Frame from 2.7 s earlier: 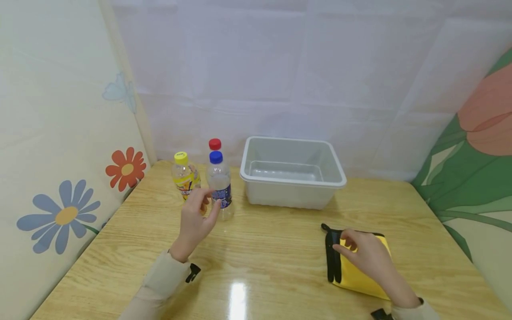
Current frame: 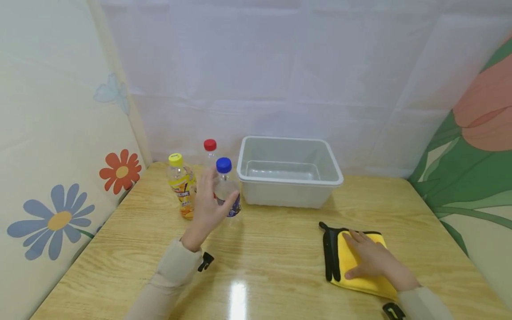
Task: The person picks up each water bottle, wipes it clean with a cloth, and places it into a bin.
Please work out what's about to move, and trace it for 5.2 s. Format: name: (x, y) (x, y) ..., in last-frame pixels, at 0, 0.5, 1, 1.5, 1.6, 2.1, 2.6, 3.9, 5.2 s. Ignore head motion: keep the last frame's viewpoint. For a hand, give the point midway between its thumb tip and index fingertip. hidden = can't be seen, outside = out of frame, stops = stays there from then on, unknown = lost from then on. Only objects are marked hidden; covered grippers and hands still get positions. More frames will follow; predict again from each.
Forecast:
clear bottle with blue cap and blue label: (228, 194) (244, 201) (259, 211) (266, 213) stops
yellow cloth with black trim: (359, 261) (359, 261) (359, 261) (359, 261) (359, 261) (359, 261) (359, 261) (357, 264) (347, 252)
left hand: (232, 178) (250, 187) (267, 196) (275, 198) (276, 198) (277, 199) (272, 201) (267, 204) (267, 204)

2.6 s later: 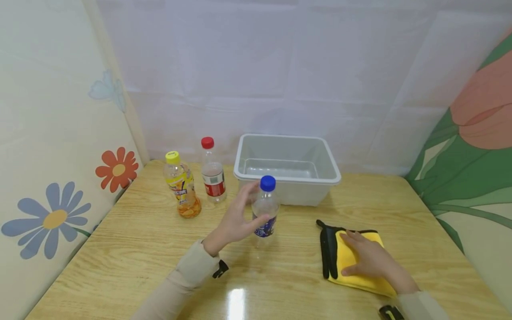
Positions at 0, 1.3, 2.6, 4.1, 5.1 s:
yellow cloth with black trim: (357, 259) (354, 262) (344, 250) (319, 214) (300, 208)
right hand: (346, 257) (346, 263) (343, 238) (325, 207) (309, 196)

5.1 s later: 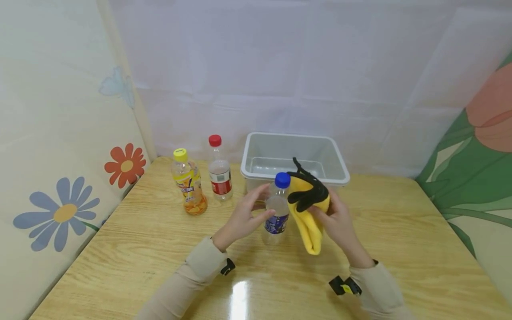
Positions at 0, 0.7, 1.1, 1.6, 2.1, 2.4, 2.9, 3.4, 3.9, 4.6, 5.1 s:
yellow cloth with black trim: (308, 209) (301, 211) (302, 214) (300, 219) (298, 223) (297, 227) (295, 232) (295, 234) (296, 237) (300, 235) (307, 225)
right hand: (317, 197) (307, 199) (304, 203) (302, 209) (303, 214) (300, 215) (297, 218) (296, 218) (296, 219) (302, 219) (313, 214)

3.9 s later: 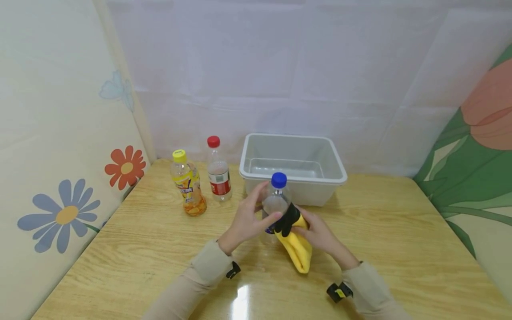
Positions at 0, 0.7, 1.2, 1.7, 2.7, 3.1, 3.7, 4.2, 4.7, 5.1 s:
yellow cloth with black trim: (294, 236) (298, 234) (304, 224) (305, 219) (305, 210) (303, 210) (302, 213) (303, 215) (302, 218) (299, 222)
right hand: (294, 218) (300, 219) (311, 213) (314, 206) (313, 194) (310, 192) (304, 194) (302, 196) (302, 199) (303, 203)

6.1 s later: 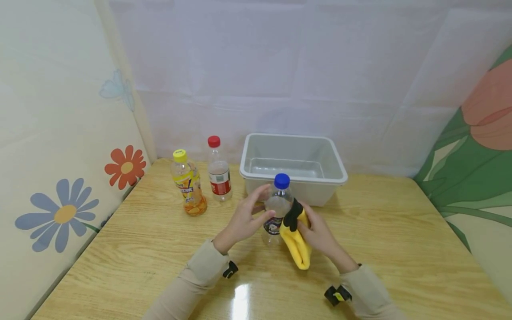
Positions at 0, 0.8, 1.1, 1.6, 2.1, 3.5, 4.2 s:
yellow cloth with black trim: (296, 233) (295, 238) (296, 239) (298, 240) (303, 236) (306, 213) (304, 215)
right hand: (300, 213) (298, 218) (299, 218) (300, 220) (308, 217) (316, 196) (308, 195)

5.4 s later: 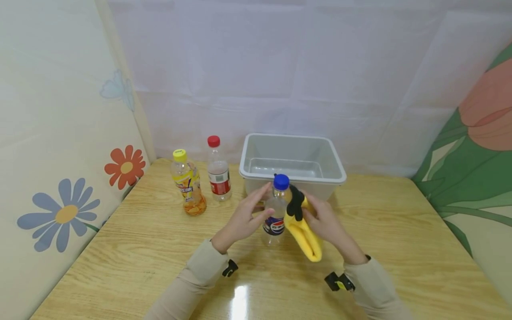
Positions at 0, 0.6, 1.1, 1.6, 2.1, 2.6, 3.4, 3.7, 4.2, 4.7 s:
yellow cloth with black trim: (302, 223) (298, 229) (297, 234) (296, 239) (296, 241) (297, 241) (303, 237) (304, 233) (306, 221) (305, 212)
right hand: (304, 201) (303, 206) (300, 211) (297, 215) (297, 217) (297, 219) (307, 216) (310, 214) (314, 206) (316, 198)

